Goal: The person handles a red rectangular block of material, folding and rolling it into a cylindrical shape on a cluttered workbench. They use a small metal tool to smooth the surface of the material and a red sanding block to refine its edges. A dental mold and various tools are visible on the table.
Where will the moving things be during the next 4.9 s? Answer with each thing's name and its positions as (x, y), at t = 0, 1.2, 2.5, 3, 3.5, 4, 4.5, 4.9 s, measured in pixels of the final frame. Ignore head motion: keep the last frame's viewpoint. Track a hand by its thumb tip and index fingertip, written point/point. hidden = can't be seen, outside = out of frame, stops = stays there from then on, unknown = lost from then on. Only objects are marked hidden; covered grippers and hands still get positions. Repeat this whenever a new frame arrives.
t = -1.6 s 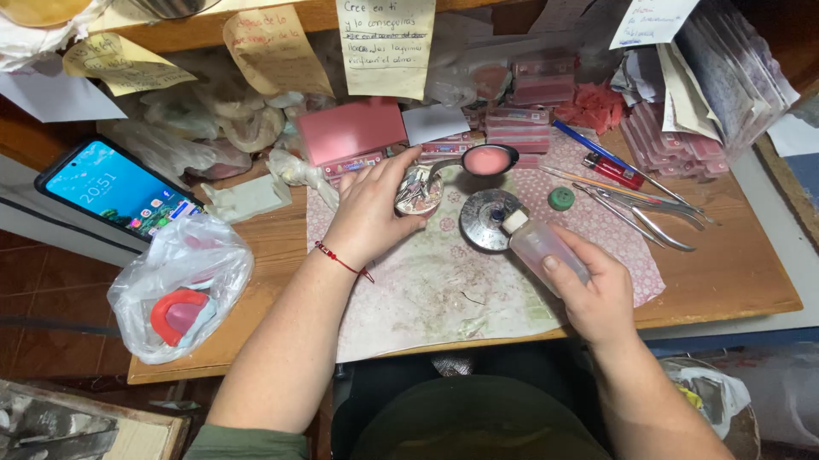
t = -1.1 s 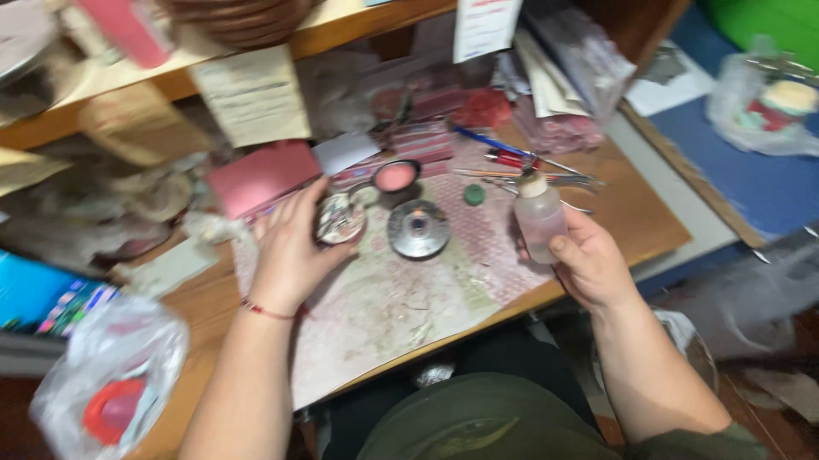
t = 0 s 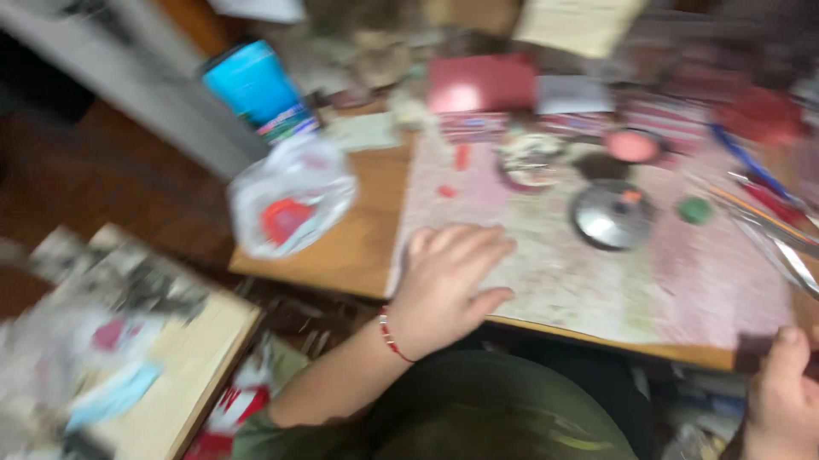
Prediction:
dental model with red wax rim: (287, 221) (309, 229) (573, 323) (576, 285) (544, 245) (536, 231) (535, 251) (535, 251)
thin metal wax carving tool: (796, 261) (796, 261) (796, 261) (795, 259) (794, 257) (793, 255) (690, 287) (708, 336)
left hand: (512, 295)/(511, 249) (311, 240)/(294, 222) (578, 316)/(603, 312) (582, 276)/(603, 273) (552, 254)/(578, 250) (565, 297)/(598, 267) (645, 314)/(660, 338) (666, 349)/(657, 370)
right hand: (796, 333)/(800, 328) (600, 299)/(595, 291) (600, 301)/(606, 247) (758, 249)/(764, 246) (754, 265)/(756, 268) (791, 272)/(803, 289) (682, 289)/(700, 274) (742, 315)/(724, 322)

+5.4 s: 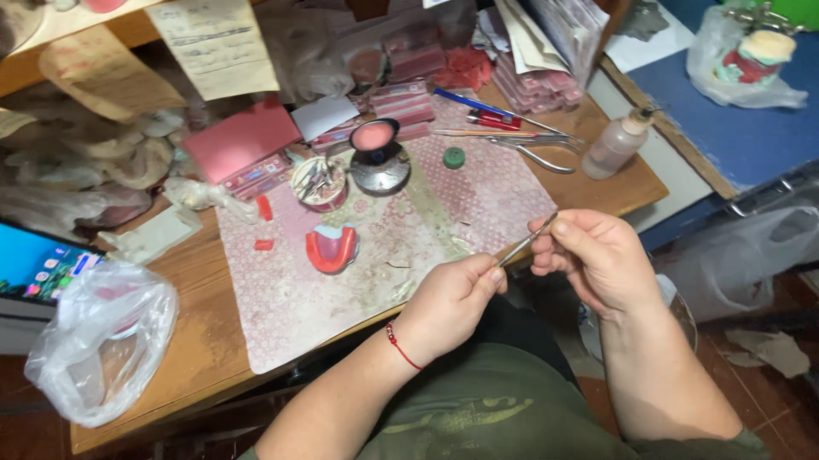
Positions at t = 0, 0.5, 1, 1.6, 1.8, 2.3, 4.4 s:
dental model with red wax rim: (331, 248) (331, 248) (331, 248) (333, 246) (340, 247) (357, 254) (330, 236)
thin metal wax carving tool: (526, 240) (505, 259) (478, 243) (504, 153) (506, 185) (487, 208) (480, 185)
left hand: (496, 269)/(501, 287) (482, 290)/(483, 301) (464, 281)/(478, 284) (336, 279)/(327, 254) (351, 291)/(339, 234) (361, 273)/(355, 237) (123, 338)/(126, 325)
right hand: (555, 225)/(540, 227) (692, 263)/(696, 287) (531, 272)/(510, 253) (502, 172)/(504, 136) (501, 182)/(493, 179) (464, 258)/(463, 213) (522, 190)/(519, 195)

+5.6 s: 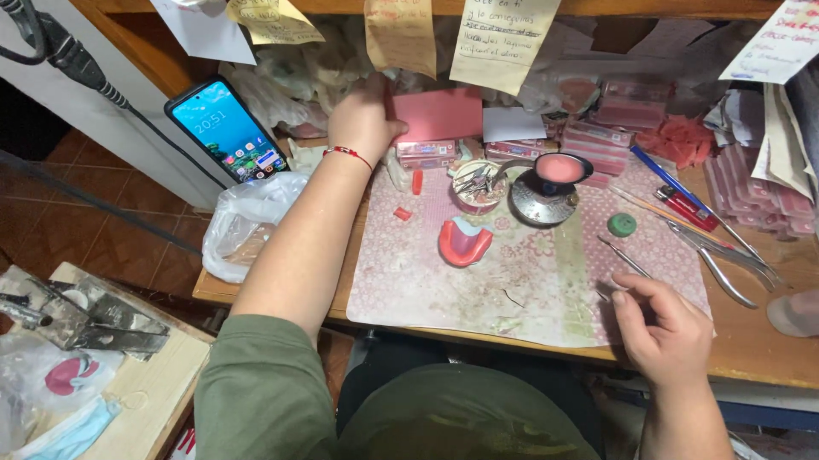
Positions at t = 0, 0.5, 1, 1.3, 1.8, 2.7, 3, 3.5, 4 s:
red rectangular wax sheet: (435, 115) (428, 98) (412, 232) (423, 220) (445, 266) (449, 263) (451, 258) (402, 268) (365, 258)
white backing paper sheet: hidden hidden (461, 264) (449, 255) (446, 297) (452, 294) (452, 297) (654, 251) hidden
left hand: (402, 128)/(384, 98) (376, 119)/(366, 111) (405, 287)/(395, 253) (440, 286)/(461, 230) (448, 296)/(476, 297) (452, 298)/(480, 292) (450, 294)/(480, 275) (378, 279)/(431, 249) (366, 278)/(388, 244)
right hand: (621, 295)/(621, 281) (632, 290)/(629, 281) (474, 317)/(498, 251) (446, 331)/(472, 271) (461, 274)/(497, 258) (462, 280)/(509, 258) (461, 279)/(494, 251) (625, 252)/(636, 255) (677, 40)/(689, 38)

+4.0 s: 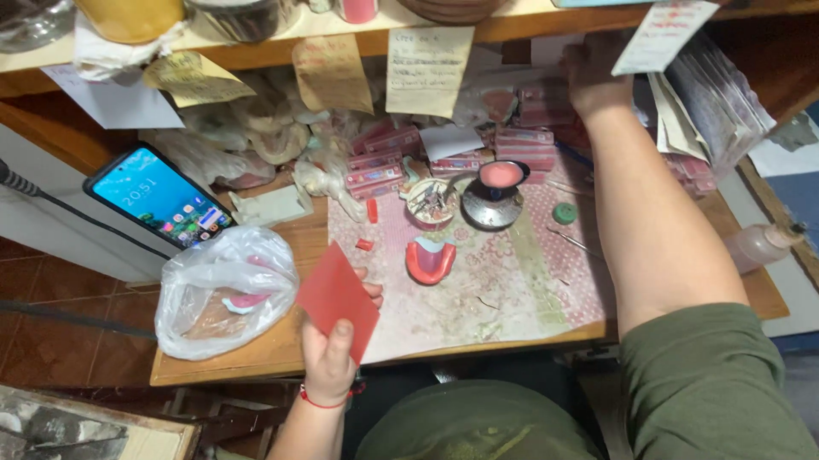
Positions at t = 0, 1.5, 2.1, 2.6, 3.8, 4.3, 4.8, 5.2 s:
dental model with red wax rim: (430, 261) (430, 261) (430, 261) (430, 261) (428, 263) (399, 246) (402, 253) (398, 244)
red rectangular wax sheet: (338, 302) (341, 303) (342, 304) (348, 290) (527, 236) (542, 236) (557, 259) (550, 261)
left hand: (343, 321)/(356, 281) (335, 324)/(363, 284) (333, 323)/(363, 285) (349, 302)/(353, 282) (432, 283)/(420, 241) (410, 276)/(392, 220) (425, 246)/(407, 187) (407, 279)/(394, 218)
right hand: (570, 47)/(579, 44) (544, 61)/(539, 44) (526, 71)/(521, 65) (576, 123)/(564, 122) (543, 250)/(567, 260) (562, 243)/(582, 259) (574, 271)/(583, 268) (566, 275)/(571, 269)

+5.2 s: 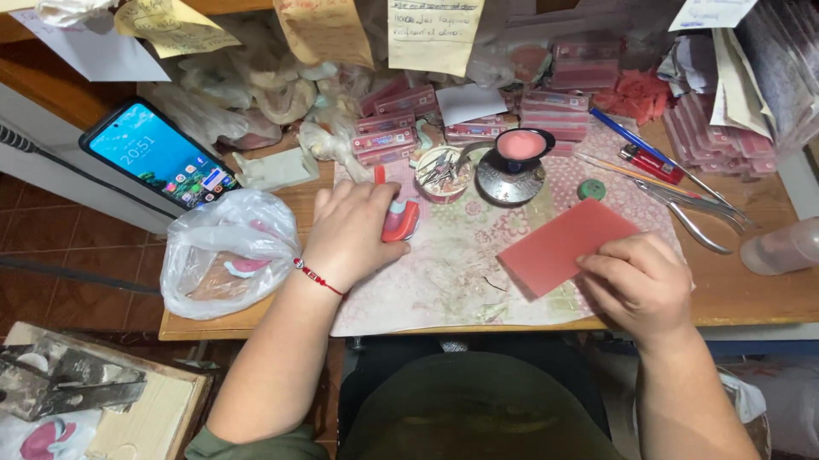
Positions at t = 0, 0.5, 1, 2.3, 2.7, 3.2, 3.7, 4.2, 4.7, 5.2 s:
red rectangular wax sheet: (566, 247) (570, 247) (548, 260) (579, 243) (569, 237) (581, 237) (545, 241) (560, 169) (503, 213) (489, 222)
left hand: (408, 256)/(397, 191) (471, 227)/(452, 219) (447, 202)/(434, 203) (470, 227)/(463, 222) (527, 266)/(529, 246) (529, 271)/(533, 244) (501, 258)/(517, 240) (402, 193)/(414, 182) (403, 194)/(414, 189) (405, 194)/(415, 188)
right hand: (580, 264)/(586, 258) (599, 260)/(576, 250) (500, 211)/(539, 169) (574, 281)/(556, 258) (564, 268)/(558, 246) (583, 263)/(565, 244) (557, 273)/(550, 259) (562, 196)/(573, 205) (510, 239)/(522, 245) (495, 244)/(507, 254)

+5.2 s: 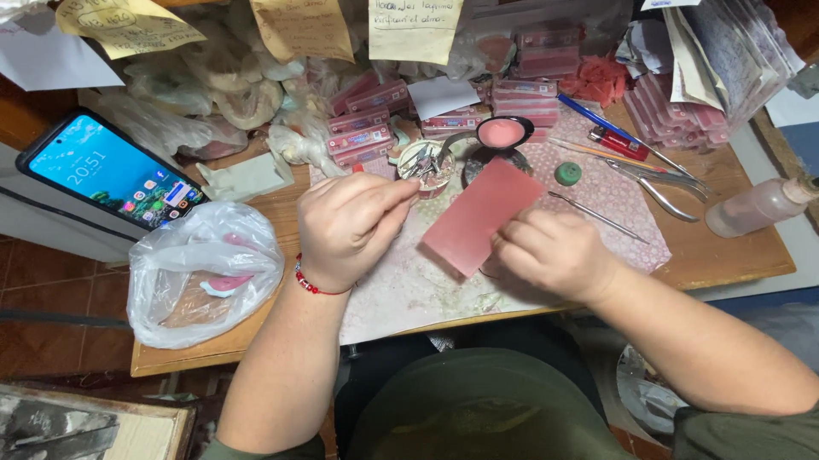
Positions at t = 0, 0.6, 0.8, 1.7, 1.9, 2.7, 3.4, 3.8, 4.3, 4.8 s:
red rectangular wax sheet: (482, 216) (486, 215) (555, 155) (489, 210) (527, 176) (573, 142) (551, 157) (477, 267) (398, 319) (398, 317)
left hand: (407, 195)/(417, 188) (406, 192)/(417, 186) (411, 194)/(422, 188) (411, 191)/(419, 186) (410, 191)/(420, 185) (424, 197)/(430, 190) (419, 194)/(428, 189) (407, 213)/(404, 170) (379, 310)/(390, 288) (384, 308)/(384, 296)
right hand: (496, 237)/(507, 247) (501, 236)/(510, 245) (562, 175)/(572, 187) (504, 231)/(511, 236) (542, 203)/(550, 209) (577, 156)/(590, 175) (558, 176)/(573, 192) (505, 288)/(504, 276) (418, 291)/(409, 270) (409, 296)/(412, 289)

